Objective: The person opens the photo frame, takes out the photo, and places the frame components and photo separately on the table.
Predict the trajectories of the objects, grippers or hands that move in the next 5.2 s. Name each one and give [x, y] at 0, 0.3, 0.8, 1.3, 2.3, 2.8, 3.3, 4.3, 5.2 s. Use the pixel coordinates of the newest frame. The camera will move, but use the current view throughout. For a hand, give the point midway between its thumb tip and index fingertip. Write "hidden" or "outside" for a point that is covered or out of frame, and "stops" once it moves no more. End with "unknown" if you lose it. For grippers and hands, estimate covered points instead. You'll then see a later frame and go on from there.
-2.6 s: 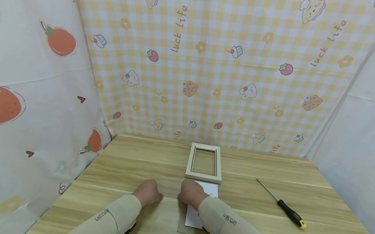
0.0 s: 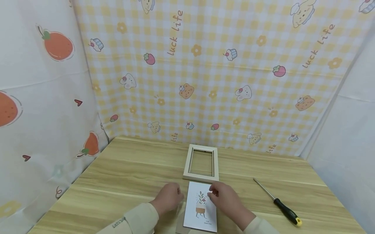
clear plastic sheet: [196, 200] [200, 202] [202, 206] stops
left hand: [179, 199] [181, 200] [184, 206] [185, 208] [187, 206] [187, 204] [187, 204] [189, 201] [187, 198]
right hand: [207, 195] [212, 198] [217, 202] [218, 207] [215, 209] [214, 209] [214, 207] [213, 206] [216, 202]

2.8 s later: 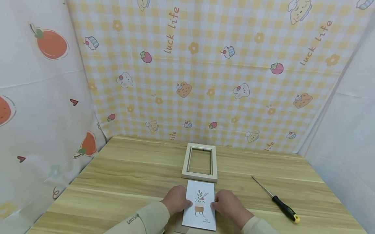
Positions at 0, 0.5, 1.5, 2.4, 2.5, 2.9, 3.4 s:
right hand: [212, 207] [212, 206] [211, 205] [214, 201] stops

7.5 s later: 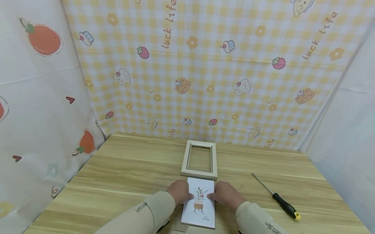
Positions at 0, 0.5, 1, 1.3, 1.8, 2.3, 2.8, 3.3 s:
left hand: [188, 198] [188, 198] [188, 197] [185, 193] [177, 182] [174, 171] [172, 164] [172, 164]
right hand: [210, 199] [210, 199] [211, 199] [216, 194] [224, 179] [225, 167] [223, 165] unknown

